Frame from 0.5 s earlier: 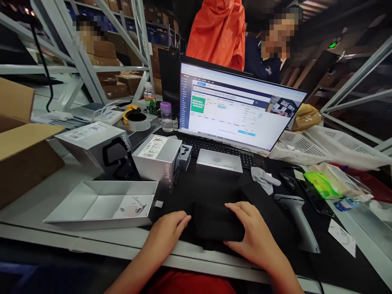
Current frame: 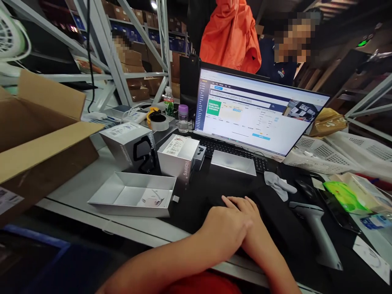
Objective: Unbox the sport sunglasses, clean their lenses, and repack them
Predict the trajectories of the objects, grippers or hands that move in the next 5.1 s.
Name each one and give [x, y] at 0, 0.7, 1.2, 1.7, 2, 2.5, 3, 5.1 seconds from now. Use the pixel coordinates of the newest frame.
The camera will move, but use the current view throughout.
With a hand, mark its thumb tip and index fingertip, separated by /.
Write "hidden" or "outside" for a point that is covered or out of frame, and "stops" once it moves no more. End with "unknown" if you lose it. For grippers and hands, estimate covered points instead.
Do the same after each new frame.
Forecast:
black zippered glasses case: [214, 211] [235, 227] [236, 222] [247, 216] [239, 215] [264, 191] [238, 156] hidden
box sleeve with sunglasses picture: [132, 149] [132, 149] [132, 149] [132, 149] [132, 149] [132, 149] [132, 149] [142, 221]
left hand: [248, 227]/[242, 232] [230, 247]/[232, 210] [227, 253]/[228, 194] [225, 243]/[237, 192] [213, 229]/[232, 194] [235, 202]/[224, 169] [219, 176]/[208, 156] [50, 240]/[94, 201]
right hand: [230, 221]/[221, 201] [251, 229]/[244, 218] unknown

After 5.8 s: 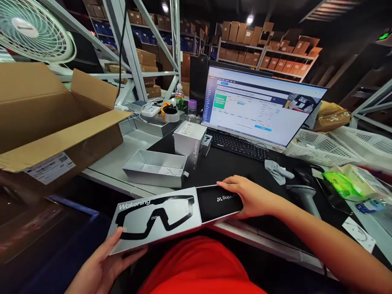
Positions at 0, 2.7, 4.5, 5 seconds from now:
box sleeve with sunglasses picture: [156, 219] [229, 147] stops
black zippered glasses case: hidden [259, 184] [242, 173] [229, 175]
left hand: [128, 226]/[132, 213] [206, 208]/[213, 191] [242, 198]/[238, 160] [244, 194]/[237, 174]
right hand: [236, 221]/[217, 185] [265, 202]/[270, 174] [250, 144]/[253, 158] unknown

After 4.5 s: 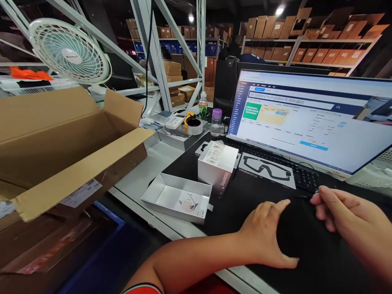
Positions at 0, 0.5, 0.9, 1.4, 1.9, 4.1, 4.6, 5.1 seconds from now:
black zippered glasses case: [303, 233] [275, 223] [269, 224] [273, 216] [270, 206] [268, 203] stops
grey pouch with blue drawstring: hidden hidden hidden [341, 217] [333, 218] [311, 243] [323, 248] [300, 228]
left hand: [300, 269]/[287, 199] [305, 267]/[282, 216] [291, 257]/[287, 225] [273, 216]/[271, 213] [270, 215]/[272, 214] [298, 244]/[305, 222] [307, 259]/[303, 224] [268, 222]/[292, 208]

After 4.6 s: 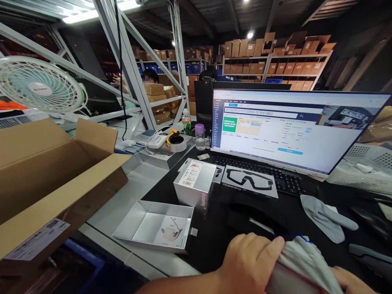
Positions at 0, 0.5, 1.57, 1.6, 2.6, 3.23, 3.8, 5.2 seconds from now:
grey pouch with blue drawstring: [303, 268] [281, 247] [276, 239] [274, 238] [286, 233] [270, 218] [289, 283] outside
pink sport sunglasses with mirrored lens: hidden hidden [304, 247] [301, 244] hidden [387, 211] [316, 219] [282, 206]
left hand: [291, 284]/[283, 242] [251, 244]/[271, 225] [269, 244]/[259, 221] [269, 244]/[259, 221] [258, 212]/[249, 211] [250, 208]/[241, 198] [246, 272]/[268, 265] [284, 218]/[281, 208]

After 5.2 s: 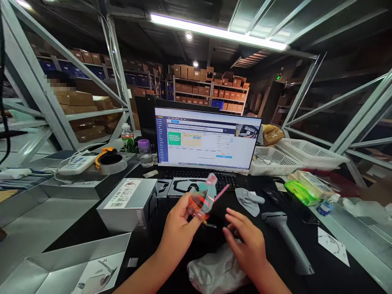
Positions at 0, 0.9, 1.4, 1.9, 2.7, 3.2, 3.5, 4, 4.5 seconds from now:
pink sport sunglasses with mirrored lens: [205, 200] [200, 216] [192, 215] [187, 207] [197, 206] [196, 206] [198, 216] [196, 230] [196, 221]
light grey cleaning cloth: [249, 200] [249, 200] [249, 200] [249, 200] [245, 196] [244, 184] [223, 200] [199, 238] [202, 227]
small white wrapping strip: hidden [232, 201] [214, 231] [215, 228] [216, 224] stops
left hand: [206, 209]/[206, 202] [181, 211]/[190, 197] [164, 208]/[180, 193] [162, 204]/[180, 189] [175, 203]/[187, 189] [172, 202]/[189, 189] [177, 206]/[196, 196] [190, 214]/[204, 208] [194, 217]/[201, 210]
right hand: [228, 227]/[225, 216] [238, 202]/[236, 198] [213, 223]/[210, 227] [220, 217]/[210, 220] [236, 201]/[238, 198] [254, 176]/[252, 181] [234, 192]/[233, 197] [217, 243]/[218, 240] [208, 226]/[211, 225]

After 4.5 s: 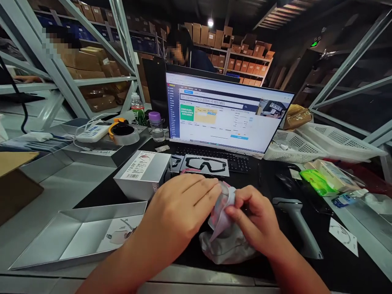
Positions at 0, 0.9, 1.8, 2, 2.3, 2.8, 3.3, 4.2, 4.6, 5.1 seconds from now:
pink sport sunglasses with mirrored lens: [217, 204] [216, 213] [219, 203] [233, 161] [254, 160] [266, 160] [249, 171] [271, 171] [262, 181] [245, 175]
light grey cleaning cloth: hidden [246, 182] hidden [258, 185] hidden hidden hidden hidden hidden hidden
left hand: [215, 199]/[222, 192] [195, 191]/[211, 185] [217, 189]/[230, 171] [215, 203]/[224, 188] [229, 208]/[231, 205] [253, 218]/[258, 222] [232, 210]/[238, 197] unknown
right hand: [227, 208]/[231, 208] [263, 167]/[266, 175] [223, 206]/[237, 205] [255, 175]/[257, 183] [249, 193]/[264, 187] [297, 175]/[285, 177] [237, 204]/[243, 209] [274, 196]/[284, 210] [300, 175]/[303, 191] [236, 199]/[260, 217]

